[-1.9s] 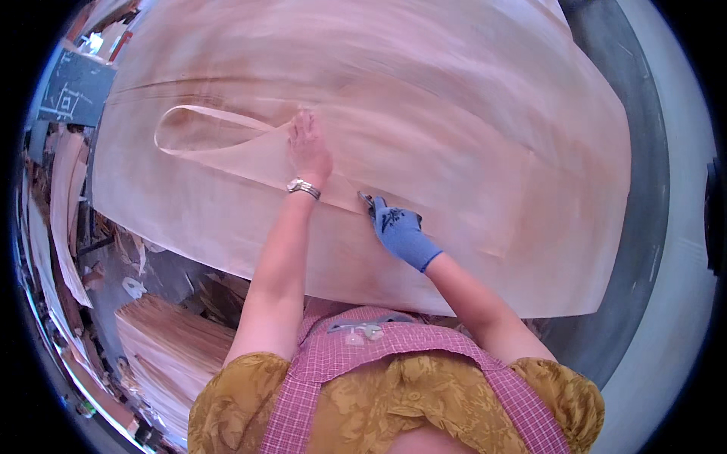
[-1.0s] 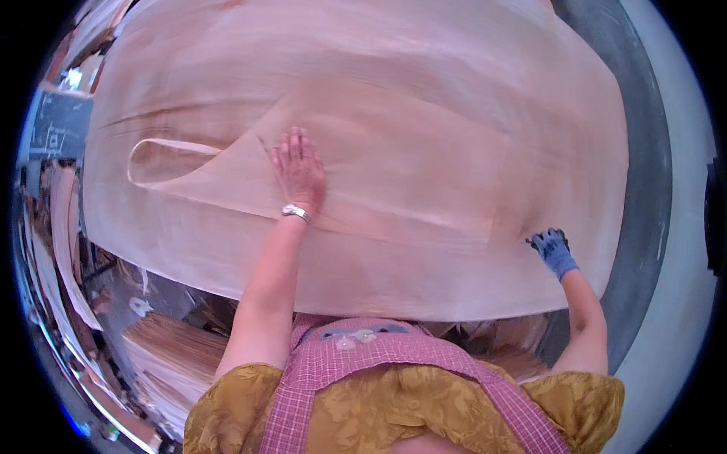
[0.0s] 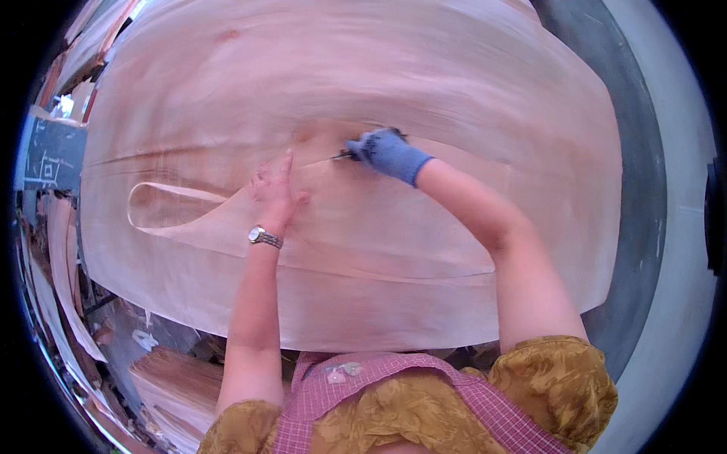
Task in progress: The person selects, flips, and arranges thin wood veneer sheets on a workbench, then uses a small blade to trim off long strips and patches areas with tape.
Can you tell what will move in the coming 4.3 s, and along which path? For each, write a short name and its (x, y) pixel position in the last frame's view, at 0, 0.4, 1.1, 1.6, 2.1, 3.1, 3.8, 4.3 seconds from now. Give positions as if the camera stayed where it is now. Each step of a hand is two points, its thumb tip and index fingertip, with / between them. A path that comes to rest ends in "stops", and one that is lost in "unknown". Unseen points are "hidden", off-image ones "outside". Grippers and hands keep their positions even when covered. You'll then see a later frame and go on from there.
small utility knife: (346, 154) (459, 182) (477, 261) (483, 287) (421, 244) (427, 238) (361, 260) (212, 369)
veneer piece with looped strip: (236, 222) (257, 226) (304, 228) (283, 224) (263, 204) (226, 223) (111, 170) (110, 218)
left hand: (306, 198)/(287, 150) (385, 193)/(383, 161) (473, 250)/(484, 227) (471, 242)/(480, 219) (374, 141)/(382, 130) (234, 248)/(235, 242) (76, 223)/(70, 202) (93, 248)/(92, 238)
right hand: (359, 153)/(355, 151) (468, 190)/(467, 182) (482, 275)/(485, 266) (483, 296)/(486, 290) (420, 253)/(429, 246) (427, 245)/(436, 239) (361, 281)/(370, 267) (207, 368)/(216, 368)

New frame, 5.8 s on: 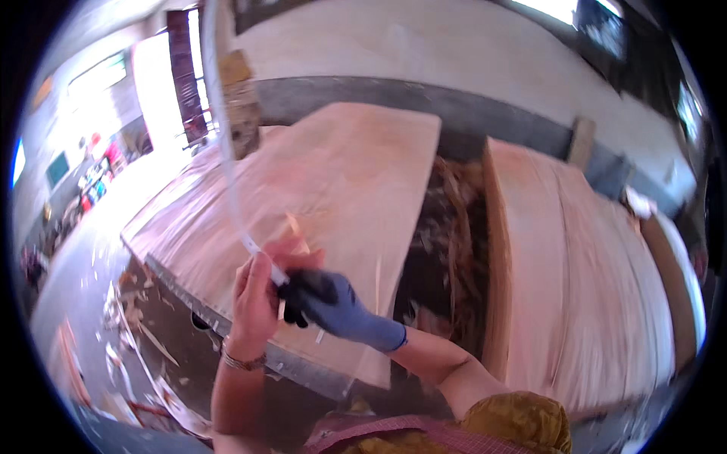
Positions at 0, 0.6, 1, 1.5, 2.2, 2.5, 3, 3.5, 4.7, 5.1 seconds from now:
small utility knife: hidden hidden hidden (300, 408) hidden hidden hidden outside (504, 383) (511, 358)
white paper tape strip: (270, 268) (256, 396) (236, 401) (234, 379) (207, 330) (167, 312) (197, 380) (320, 422) (491, 384) (503, 387)
left hand: (258, 255)/(290, 240) (255, 389)/(259, 388) (222, 384)/(220, 383) (189, 348)/(187, 347) (205, 320)/(207, 313) (124, 293)/(123, 292) (192, 375)/(190, 371) (285, 377)/(284, 367) (634, 343)/(661, 329) (593, 331)/(608, 322)
right hand: (291, 289)/(284, 283) (253, 406)/(258, 371) (249, 423)/(252, 399) (295, 417)/(295, 409) (215, 331)/(219, 329) (223, 339)/(226, 338) (210, 382)/(210, 371) outside (500, 384)/(501, 382) (512, 378)/(509, 375)

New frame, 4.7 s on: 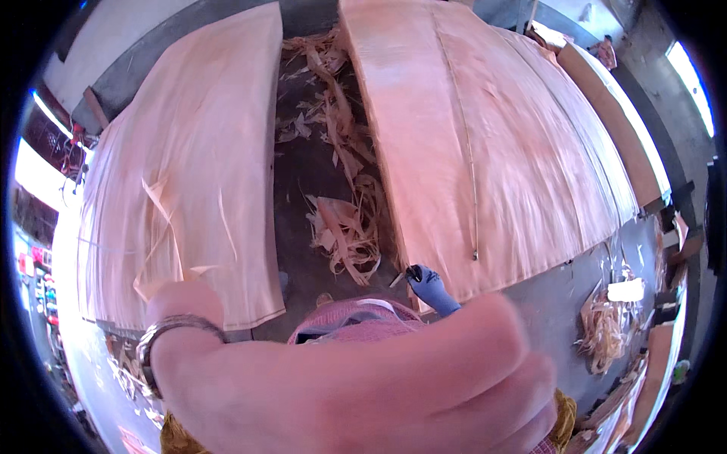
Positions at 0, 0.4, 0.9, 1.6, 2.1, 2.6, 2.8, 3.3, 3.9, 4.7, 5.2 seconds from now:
small utility knife: (413, 274) (402, 250) (381, 208) (317, 87) (294, 51) (294, 54) (294, 52) (353, 33) (300, 43) (259, 29) (221, 59)
white paper tape strip: (398, 279) (412, 281) (363, 203) (301, 81) (279, 56) (281, 54) (280, 49) (306, 43) (285, 42) (254, 36) (220, 64)
left hand: (457, 430)/(549, 435) (448, 271)/(482, 251) (366, 195)/(364, 188) (288, 72)/(287, 71) (254, 82)/(253, 84) (272, 69)/(277, 72) (280, 49)/(286, 52) (300, 37)/(303, 41) (285, 39)/(288, 41) (237, 63)/(230, 66) (216, 75)/(209, 72)
right hand: (408, 277)/(411, 273) (418, 269)/(415, 264) (370, 216)/(366, 205) (312, 91)/(310, 89) (291, 55)/(289, 54) (287, 57)/(288, 57) (288, 53)/(288, 53) (344, 34)/(346, 33) (291, 46)/(292, 45) (254, 34)/(256, 36) (217, 62)/(219, 65)

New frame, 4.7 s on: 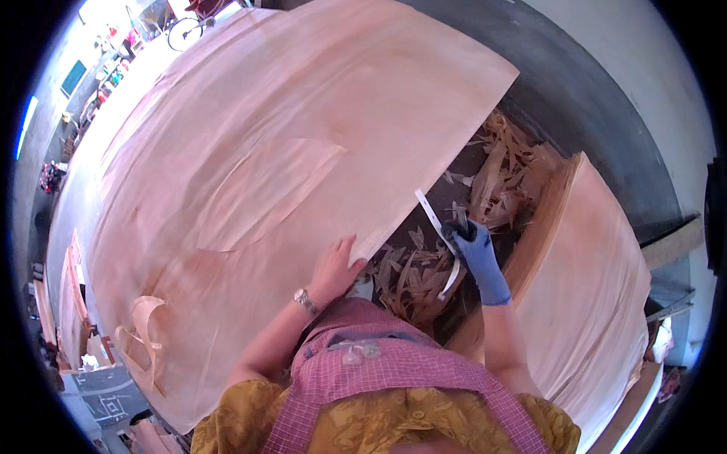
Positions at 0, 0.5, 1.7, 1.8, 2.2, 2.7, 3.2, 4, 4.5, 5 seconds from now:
small utility knife: (462, 224) (371, 156) (365, 109) (300, 128) (259, 158) (282, 146) (322, 164) (277, 134) (218, 218) (250, 245)
white paper tape strip: (441, 233) (360, 169) (389, 109) (329, 118) (284, 141) (292, 131) (287, 226) (294, 197) (243, 235) (261, 276)
left hand: (364, 260)/(355, 237) (341, 176)/(338, 155) (285, 185)/(279, 166) (255, 193)/(247, 178) (244, 181)/(242, 167) (267, 169)/(263, 151) (260, 170)/(261, 152) (302, 225)/(296, 208) (212, 242)/(199, 230) (224, 259)/(217, 243)
right hand: (445, 230)/(444, 231) (359, 157)/(359, 163) (361, 116)/(358, 108) (295, 135)/(293, 132) (254, 168)/(258, 169) (276, 157)/(287, 153) (299, 199)/(295, 188) (267, 149)/(265, 150) (216, 228)/(226, 217) (241, 254)/(244, 257)

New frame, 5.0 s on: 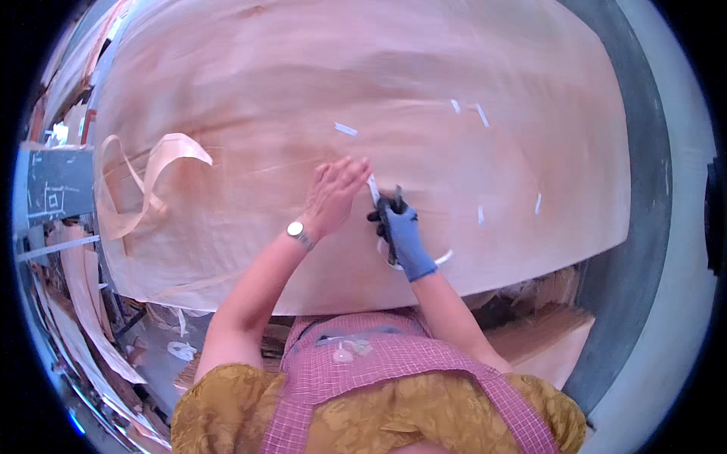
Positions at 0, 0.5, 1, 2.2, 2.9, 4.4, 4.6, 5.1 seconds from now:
small utility knife: (398, 200) (426, 121) (544, 142) (489, 321) (467, 414) (460, 426) (463, 426) (480, 426)
white paper tape strip: (384, 244) (418, 187) (514, 148) (495, 330) (482, 428) (473, 441) (474, 442) (454, 428)
left hand: (351, 186)/(360, 163) (373, 151)/(377, 133) (394, 126)/(401, 112) (408, 238)/(424, 212) (435, 246)/(459, 227) (450, 260)/(473, 247) (472, 292)/(495, 280) (539, 333)/(530, 323)
right hand: (379, 200)/(375, 202) (412, 125)/(409, 126) (533, 143)/(537, 136) (477, 328)/(475, 317) (469, 412)/(473, 405) (462, 422)/(466, 419) (464, 422)/(471, 418) (476, 423)/(487, 421)

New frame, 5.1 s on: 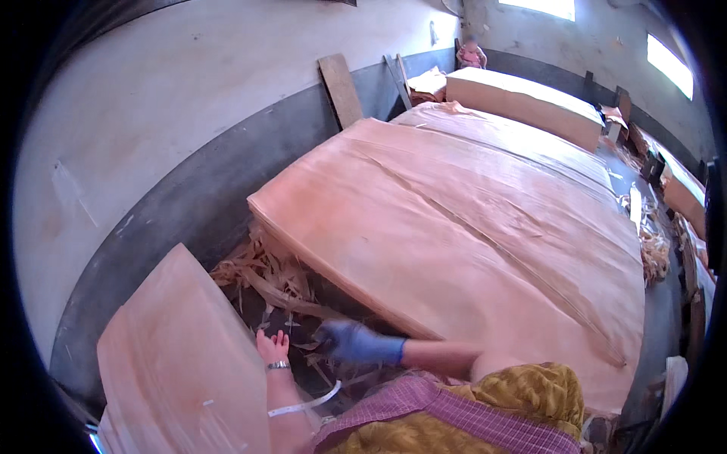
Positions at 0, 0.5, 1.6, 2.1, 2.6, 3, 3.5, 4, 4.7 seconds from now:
small utility knife: (329, 336) (480, 247) (499, 217) (451, 222) (464, 163) (317, 374) (287, 319) (296, 237) (212, 326)
left hand: (255, 330)/(263, 334) (265, 391)/(275, 391) (277, 397)/(278, 392) (286, 392)/(288, 389) (284, 401)/(287, 399) outside unknown
right hand: (326, 352)/(320, 337) (473, 225)/(469, 228) (500, 192)/(494, 195) (442, 201)/(435, 202) (459, 153)/(454, 145) (315, 379)/(313, 378) (286, 322)/(286, 321) (292, 236)/(289, 237) (214, 333)/(207, 329)

